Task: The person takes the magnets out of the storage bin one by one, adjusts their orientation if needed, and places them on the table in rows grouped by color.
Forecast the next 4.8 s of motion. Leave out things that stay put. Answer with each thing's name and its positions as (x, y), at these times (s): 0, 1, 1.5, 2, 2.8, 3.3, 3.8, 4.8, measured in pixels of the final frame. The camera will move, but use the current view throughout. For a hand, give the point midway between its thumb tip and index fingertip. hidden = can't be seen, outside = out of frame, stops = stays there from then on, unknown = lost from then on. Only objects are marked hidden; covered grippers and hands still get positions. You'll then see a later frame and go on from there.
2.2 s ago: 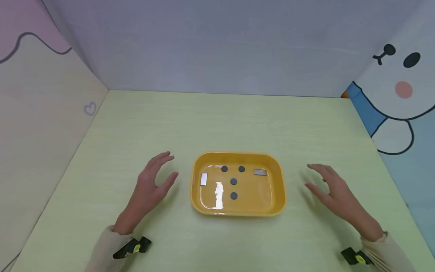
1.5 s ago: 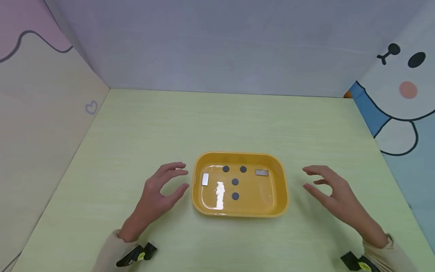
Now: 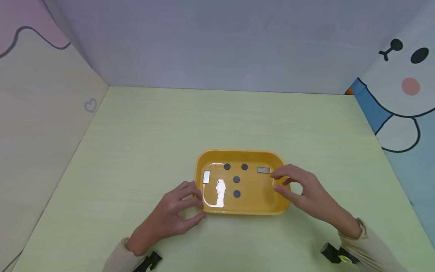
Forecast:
dark gray round magnet: (237, 193) (237, 193) (237, 193) (237, 193) (235, 192) (236, 194) (236, 196) (246, 194)
right hand: (271, 184) (253, 189) (245, 191) (238, 191) (232, 194) (232, 196) (231, 199) (243, 196)

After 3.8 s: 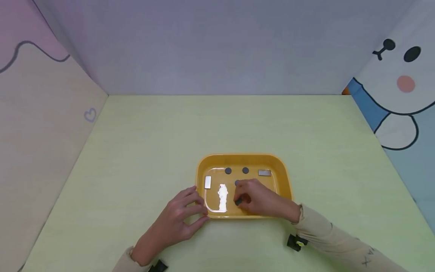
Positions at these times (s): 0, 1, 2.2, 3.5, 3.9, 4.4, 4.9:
dark gray round magnet: (239, 202) (249, 199) (270, 183) (284, 166) (287, 162) (287, 159) (286, 158)
right hand: (234, 205) (247, 201) (270, 186) (284, 168) (286, 164) (286, 161) (286, 160)

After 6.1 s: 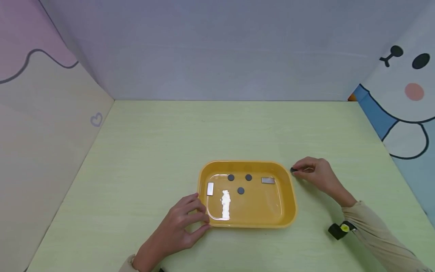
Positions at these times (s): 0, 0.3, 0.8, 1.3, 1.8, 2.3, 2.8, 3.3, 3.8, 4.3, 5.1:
right hand: (292, 172) (293, 171) (294, 172) (294, 172) (294, 169) (292, 169) (289, 170) (281, 173) (273, 176) (266, 179) (256, 183)

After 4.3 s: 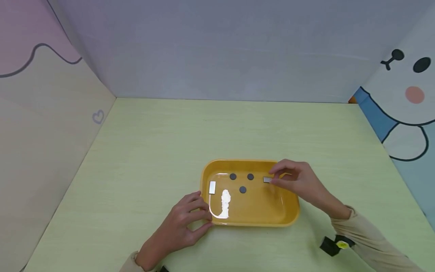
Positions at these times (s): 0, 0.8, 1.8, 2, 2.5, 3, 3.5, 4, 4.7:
dark gray round magnet: (243, 190) (243, 190) (243, 190) (243, 190) (243, 189) (243, 192) (243, 195) (244, 198) (251, 192)
right hand: (270, 178) (259, 181) (247, 188) (245, 189) (241, 191) (240, 193) (239, 197) (240, 201) (248, 195)

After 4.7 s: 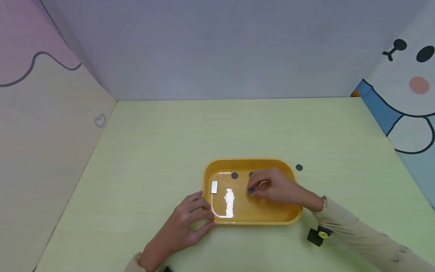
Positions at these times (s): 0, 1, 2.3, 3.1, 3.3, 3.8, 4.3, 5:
dark gray round magnet: (251, 191) (268, 183) (287, 175) (298, 172) (301, 171) (307, 168) (310, 167) (313, 167)
right hand: (249, 193) (265, 185) (286, 177) (298, 173) (300, 172) (306, 170) (309, 168) (311, 169)

